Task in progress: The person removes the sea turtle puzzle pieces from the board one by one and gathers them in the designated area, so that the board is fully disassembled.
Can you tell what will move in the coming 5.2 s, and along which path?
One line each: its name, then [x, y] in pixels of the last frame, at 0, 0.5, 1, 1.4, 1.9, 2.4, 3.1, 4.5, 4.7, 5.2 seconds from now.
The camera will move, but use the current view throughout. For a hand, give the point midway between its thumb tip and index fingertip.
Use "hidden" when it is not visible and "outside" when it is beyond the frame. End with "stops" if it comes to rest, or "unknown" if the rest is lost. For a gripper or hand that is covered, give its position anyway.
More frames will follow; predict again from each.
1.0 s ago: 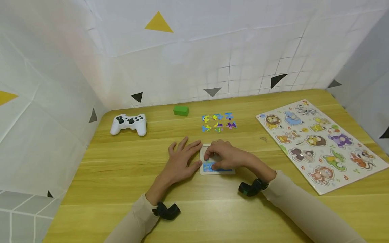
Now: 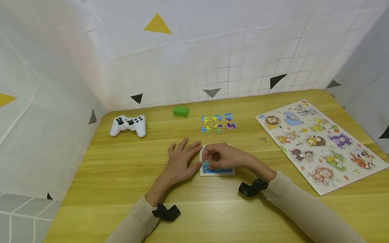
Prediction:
blue corner puzzle piece: [207, 165] [208, 164] [211, 150] [210, 143] [208, 142] stops
right hand: [210, 165] [210, 161] [214, 145] [213, 139] [211, 139] [209, 143] [208, 141] [217, 149] [218, 153] [221, 162]

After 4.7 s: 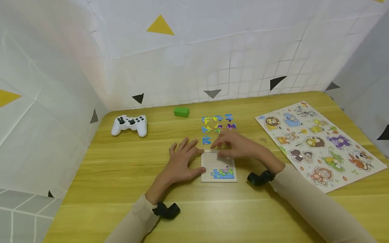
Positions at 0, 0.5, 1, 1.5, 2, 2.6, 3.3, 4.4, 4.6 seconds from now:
blue and green edge puzzle piece: [218, 173] [218, 173] [218, 173] [218, 173] [219, 173] [217, 174] [217, 170] [220, 141] [219, 141]
right hand: [219, 153] [221, 162] [222, 171] [223, 171] [222, 171] [221, 171] [222, 167] [225, 139] [225, 139]

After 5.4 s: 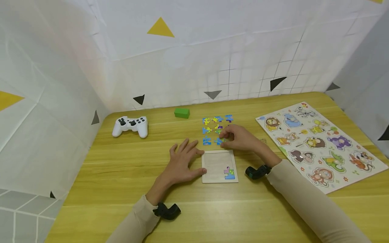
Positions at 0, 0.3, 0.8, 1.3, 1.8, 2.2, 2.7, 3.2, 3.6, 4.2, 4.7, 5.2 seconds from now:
pink, green and blue corner puzzle piece: [230, 173] [230, 173] [230, 173] [230, 173] [230, 173] [229, 173] [229, 174] [228, 171] [227, 163] [236, 139] stops
right hand: [225, 142] [225, 142] [229, 143] [229, 165] [231, 175] [232, 176] [231, 177] [230, 173] [229, 163] [239, 138] stops

